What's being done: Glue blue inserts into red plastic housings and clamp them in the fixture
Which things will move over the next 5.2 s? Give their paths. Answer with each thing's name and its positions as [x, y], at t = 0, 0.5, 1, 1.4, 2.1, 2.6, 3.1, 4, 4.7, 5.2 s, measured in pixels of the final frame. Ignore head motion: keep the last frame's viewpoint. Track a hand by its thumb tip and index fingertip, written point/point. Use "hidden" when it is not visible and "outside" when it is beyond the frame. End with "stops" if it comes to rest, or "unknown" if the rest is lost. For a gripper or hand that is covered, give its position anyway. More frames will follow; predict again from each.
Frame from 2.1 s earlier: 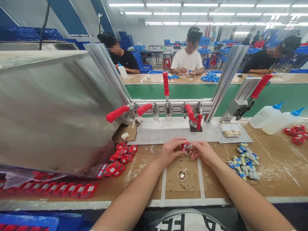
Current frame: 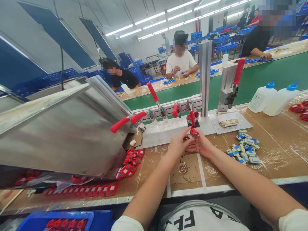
red plastic housing: [193, 132] [188, 136] [188, 136] [189, 137] [188, 135] [184, 130] [185, 122] [189, 118] stops
red toggle clamp handle: [193, 119] [193, 119] [193, 119] [193, 119] [193, 119] [192, 118] [192, 116] [192, 108] [193, 113] [193, 116]
left hand: [192, 140]/[192, 128] [183, 138]/[184, 132] [185, 139]/[186, 135] [185, 139]/[186, 136] [188, 140]/[187, 133] [185, 133]/[182, 128] [188, 126]/[186, 121] [192, 120]/[190, 115] stops
right hand: [193, 129]/[186, 140] [188, 135]/[186, 136] [188, 136]/[187, 139] [188, 137]/[187, 139] [187, 136]/[188, 129] [197, 117]/[194, 116] [193, 116]/[194, 122] [190, 102]/[191, 114] [190, 114]/[196, 123] [189, 120]/[193, 128]

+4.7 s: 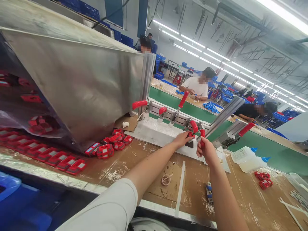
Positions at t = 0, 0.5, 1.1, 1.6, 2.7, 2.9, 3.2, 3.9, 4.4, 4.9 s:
thin glue stick: [168, 178] [168, 178] [168, 178] hidden [181, 157] [179, 156] [176, 155] [177, 157] [170, 177] [170, 178]
red toggle clamp handle: [203, 137] [198, 139] [195, 139] stops
left hand: [193, 138]/[192, 135] [192, 138]/[192, 135] [146, 144]/[142, 141] [149, 143]/[145, 144] [175, 162]/[175, 160] [174, 164]/[174, 161] [173, 165]/[173, 162] [172, 164]/[174, 160] [172, 161]/[175, 154] [172, 160]/[175, 154]
right hand: [200, 136]/[200, 146] [195, 140]/[191, 148] [175, 166]/[184, 174] [169, 177]/[176, 183] [187, 155]/[191, 163] [183, 152]/[188, 161] [180, 152]/[184, 161] [180, 157]/[187, 163] [172, 177]/[181, 177] [172, 175]/[182, 175]

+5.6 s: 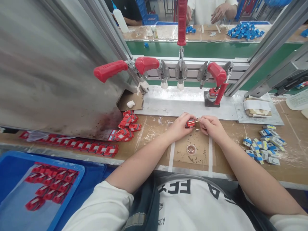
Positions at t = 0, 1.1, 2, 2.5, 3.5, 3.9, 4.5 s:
red plastic housing: [191, 124] [190, 124] [188, 120] [191, 120] [192, 130] [196, 127] [220, 122]
thin glue stick: [196, 122] [198, 124] [192, 148] stops
left hand: [192, 127]/[196, 121] [192, 128]/[197, 122] [197, 126]/[196, 117] [200, 127]/[195, 118] [200, 142]/[194, 132] [204, 138]/[195, 133] [222, 130]/[222, 119]
right hand: [198, 118]/[206, 128] [204, 121]/[212, 128] [191, 144]/[203, 148] [241, 142]/[241, 137] [204, 135]/[196, 127] [210, 131]/[199, 124] [223, 123]/[218, 116]

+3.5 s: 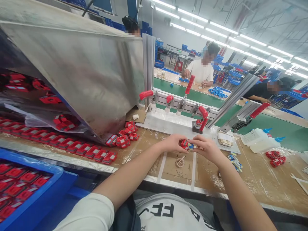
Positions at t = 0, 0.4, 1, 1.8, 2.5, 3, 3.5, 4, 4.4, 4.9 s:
red plastic housing: [184, 144] [188, 141] [203, 142] [200, 128] [199, 122] stops
red toggle clamp handle: [204, 125] [204, 125] [204, 125] [215, 121] [210, 123] [205, 125] stops
bunch of red housings: [98, 153] [98, 153] [98, 153] [98, 153] [98, 153] [98, 153] [104, 158] [136, 164] [163, 141] [156, 141]
left hand: [188, 155]/[184, 148] [192, 151]/[186, 147] [203, 147]/[204, 140] [202, 133]/[199, 129] [201, 125]/[200, 120] [199, 127]/[198, 121] [118, 155]/[110, 151] [136, 171]/[134, 161] [151, 150]/[154, 140] [136, 152]/[136, 142]
right hand: [192, 149]/[187, 142] [196, 147]/[189, 141] [204, 142]/[201, 138] [220, 126]/[219, 128] [210, 128]/[207, 129] [195, 133]/[195, 134] [183, 147]/[183, 144] [144, 176]/[135, 168] [152, 161]/[148, 152] [146, 169]/[143, 169]

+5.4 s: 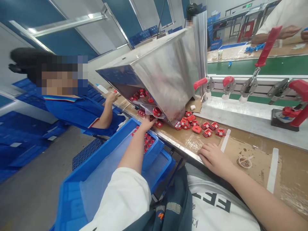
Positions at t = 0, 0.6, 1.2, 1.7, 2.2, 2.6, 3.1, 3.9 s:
bunch of red housings: [172, 131] [196, 145] [206, 136] [206, 136] [206, 136] [206, 136] hidden hidden
bunch of red housings: [142, 114] [142, 114] [142, 114] [141, 113] [154, 120] [183, 141] [187, 129] [192, 132]
right hand: [200, 155]/[199, 157] [201, 154]/[198, 150] [201, 158]/[198, 157] [197, 162]/[195, 165] [194, 165]/[194, 164] [193, 158]/[190, 149] [212, 156]/[207, 152] [247, 155]/[258, 164]

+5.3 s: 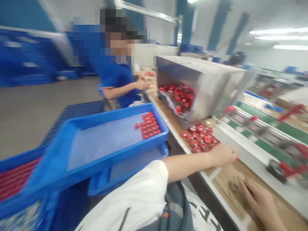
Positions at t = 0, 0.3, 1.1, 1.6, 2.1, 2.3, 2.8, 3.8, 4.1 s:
red plastic housing: [235, 158] [255, 164] [249, 169] stops
thin glue stick: hidden hidden [264, 172] [262, 171] [262, 173] [254, 180] [253, 180] [263, 175] [260, 175]
left hand: [242, 160]/[240, 149] [262, 172]/[263, 167] [253, 178]/[258, 172] [253, 178]/[258, 173] [253, 177]/[257, 172] [252, 176]/[258, 170] [251, 175]/[259, 171] [251, 174]/[260, 173] [253, 175]/[257, 169]
right hand: [240, 182]/[241, 188] [244, 179]/[251, 192] [273, 174]/[273, 187] [267, 172]/[267, 183] [270, 176]/[276, 190] [260, 179]/[271, 194] [258, 177]/[267, 193] [269, 176]/[274, 189] [266, 177]/[271, 192]

